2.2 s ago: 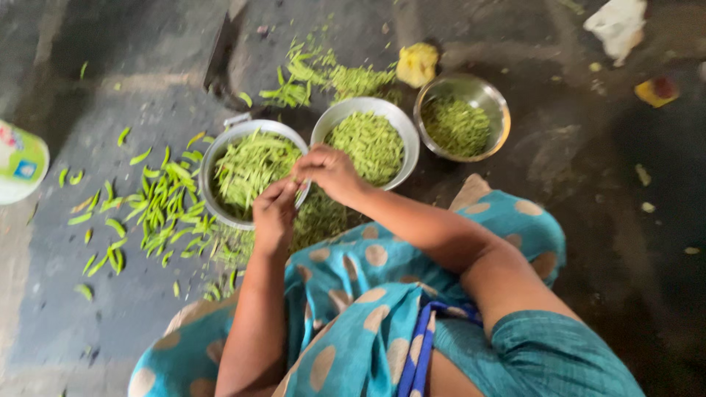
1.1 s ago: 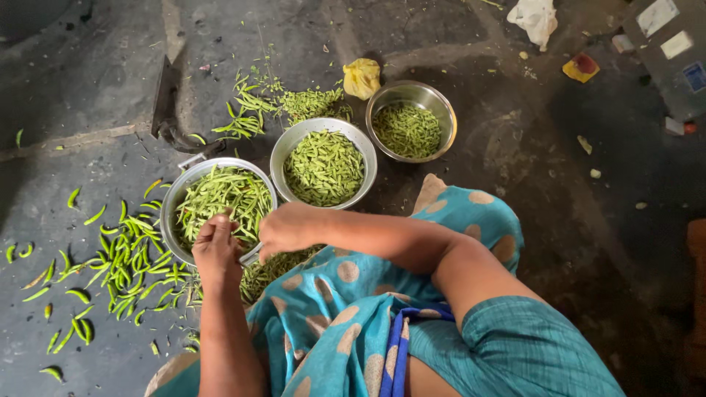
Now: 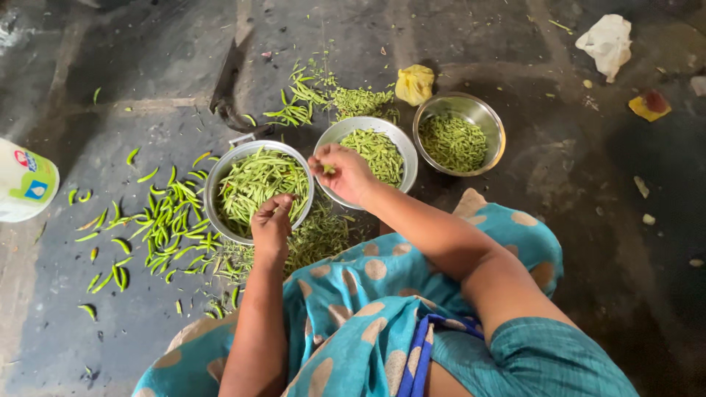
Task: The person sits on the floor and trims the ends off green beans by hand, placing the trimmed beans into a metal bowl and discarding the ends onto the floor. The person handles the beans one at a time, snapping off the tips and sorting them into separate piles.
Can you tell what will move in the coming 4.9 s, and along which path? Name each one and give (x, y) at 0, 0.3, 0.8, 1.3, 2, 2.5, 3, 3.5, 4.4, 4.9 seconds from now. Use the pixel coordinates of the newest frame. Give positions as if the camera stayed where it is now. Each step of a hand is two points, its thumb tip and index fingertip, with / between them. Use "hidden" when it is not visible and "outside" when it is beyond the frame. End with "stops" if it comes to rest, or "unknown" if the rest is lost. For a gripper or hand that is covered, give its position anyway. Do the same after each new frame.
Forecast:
green bean pod: (328, 170) (295, 190) (306, 203) hidden hidden hidden hidden hidden hidden hidden
green bean pod: hidden hidden hidden (301, 226) (285, 185) (292, 198) hidden hidden (294, 193) (289, 188)
left hand: (285, 199)/(291, 197) (286, 197)/(289, 194) (298, 197)/(293, 192) (222, 203)/(260, 173) (284, 199)/(285, 194) (285, 198)/(289, 194) (276, 195)/(281, 194) (285, 200)/(290, 199) (291, 201)/(278, 179) (286, 196)/(292, 190)
right hand: (318, 160)/(316, 160) (297, 191)/(298, 187) (302, 192)/(302, 210) (325, 161)/(321, 152) (289, 179)/(285, 172) (301, 195)/(294, 192) (309, 162)/(305, 160) (295, 200)/(299, 195) (304, 194)/(297, 192) (294, 184)/(292, 183)

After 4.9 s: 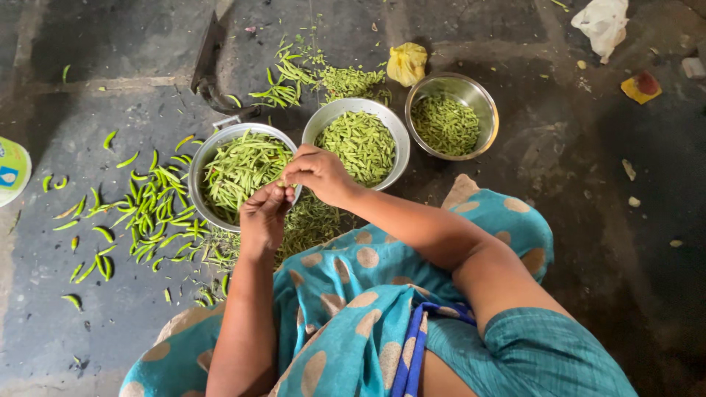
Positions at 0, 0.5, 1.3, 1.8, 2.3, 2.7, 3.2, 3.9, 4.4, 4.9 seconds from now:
green bean pod: (282, 183) (288, 183) (267, 187) (305, 192) (312, 174) (338, 129) hidden hidden hidden hidden
bunch of green beans: hidden hidden hidden hidden hidden hidden hidden (245, 179) (206, 162) (215, 184)
left hand: (279, 191)/(285, 185) (279, 192)/(287, 190) (267, 192)/(267, 185) (311, 190)/(314, 190) (312, 170)/(318, 172) (332, 202)/(335, 196) (260, 187)/(226, 183) (260, 178)/(241, 172) (223, 179)/(229, 173) (236, 193)/(237, 189)
right hand: (287, 179)/(285, 178) (294, 171)/(295, 171) (283, 201)/(272, 190) (301, 191)/(299, 187) (309, 171)/(308, 170) (338, 133)/(338, 128) (342, 153)/(345, 146) (326, 176)/(327, 169) (263, 166)/(255, 154) (240, 185)/(235, 177)

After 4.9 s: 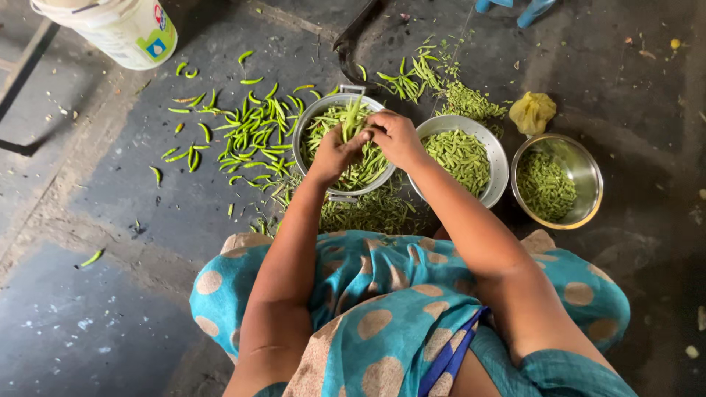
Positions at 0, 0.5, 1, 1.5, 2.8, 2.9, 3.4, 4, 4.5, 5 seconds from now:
bunch of green beans: (352, 120) (356, 144) (364, 145) (362, 118) (377, 151) (382, 145) (384, 135) (388, 145) (387, 143) (381, 142)
left hand: (367, 135)/(363, 134) (368, 152)/(359, 161) (371, 157)/(365, 162) (374, 128)/(375, 130) (390, 162)/(391, 159) (391, 160)/(391, 156) (398, 151)/(399, 152) (402, 158)/(401, 155) (405, 152)/(406, 154) (402, 147)/(398, 153)
right hand: (368, 131)/(368, 123) (369, 148)/(367, 145) (382, 139)/(378, 139) (379, 136)/(378, 139) (410, 163)/(404, 154) (411, 164)/(404, 152) (415, 145)/(413, 143) (415, 146)/(411, 142) (414, 147)/(415, 144) (438, 140)/(437, 133)

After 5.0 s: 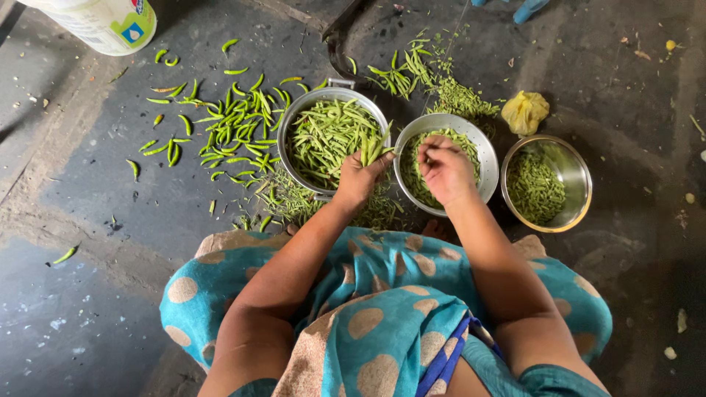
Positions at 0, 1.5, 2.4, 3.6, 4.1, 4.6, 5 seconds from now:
green bean pod: hidden hidden hidden (423, 161) (392, 182) (396, 170) (401, 173)
left hand: (392, 156)/(389, 161) (396, 173)/(394, 172) (392, 172)/(390, 168) (393, 175)/(394, 176) (394, 173)/(393, 174) (391, 168)/(392, 170) (396, 174)/(394, 172)
right hand: (429, 148)/(429, 141) (411, 155)/(406, 152) (400, 177)/(401, 174) (426, 149)/(427, 148) (404, 167)/(399, 162) (402, 172)/(405, 166) (407, 170)/(405, 165)

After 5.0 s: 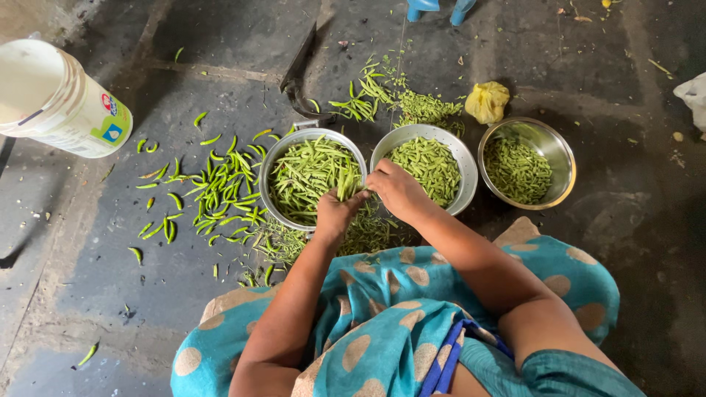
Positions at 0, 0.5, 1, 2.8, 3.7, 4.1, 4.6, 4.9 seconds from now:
right hand: (370, 188)/(367, 184) (378, 170)/(376, 167) (364, 187)/(363, 188) (381, 158)/(383, 160) (366, 186)/(364, 182) (365, 187)/(365, 182) (408, 147)/(408, 149) (387, 166)/(384, 163)

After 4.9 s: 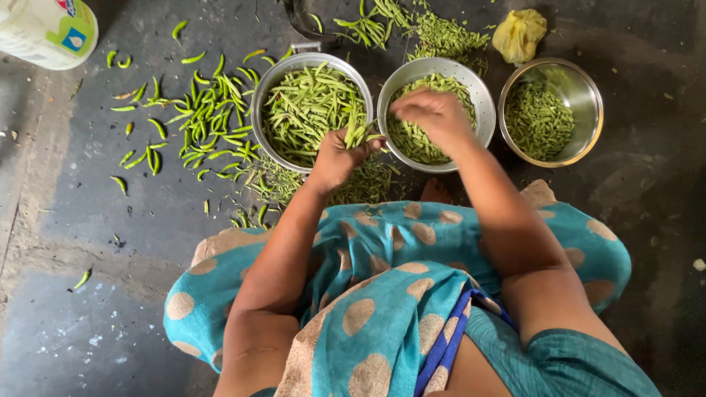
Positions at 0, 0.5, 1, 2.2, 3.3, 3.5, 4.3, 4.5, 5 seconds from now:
bunch of green beans: (356, 132) (369, 145) (341, 127) (347, 126) (339, 124) stops
green bean pod: (375, 138) (389, 126) (405, 136) (386, 130) (369, 131) (369, 131) (370, 131) (369, 131) (363, 132)
left hand: (378, 148)/(381, 142) (382, 157)/(384, 149) (366, 143)/(366, 137) (370, 137)/(375, 127) (367, 124)/(362, 124) (368, 128)/(364, 129) (370, 135)/(367, 129) (365, 132)/(364, 130) (355, 127)/(366, 136)
right hand: (401, 113)/(398, 109) (398, 103)/(396, 107) (388, 114)/(386, 114) (396, 114)/(390, 107) (381, 134)/(379, 123) (380, 131)/(374, 124) (380, 120)/(374, 122) (371, 130)/(364, 128) (366, 134)/(361, 132)

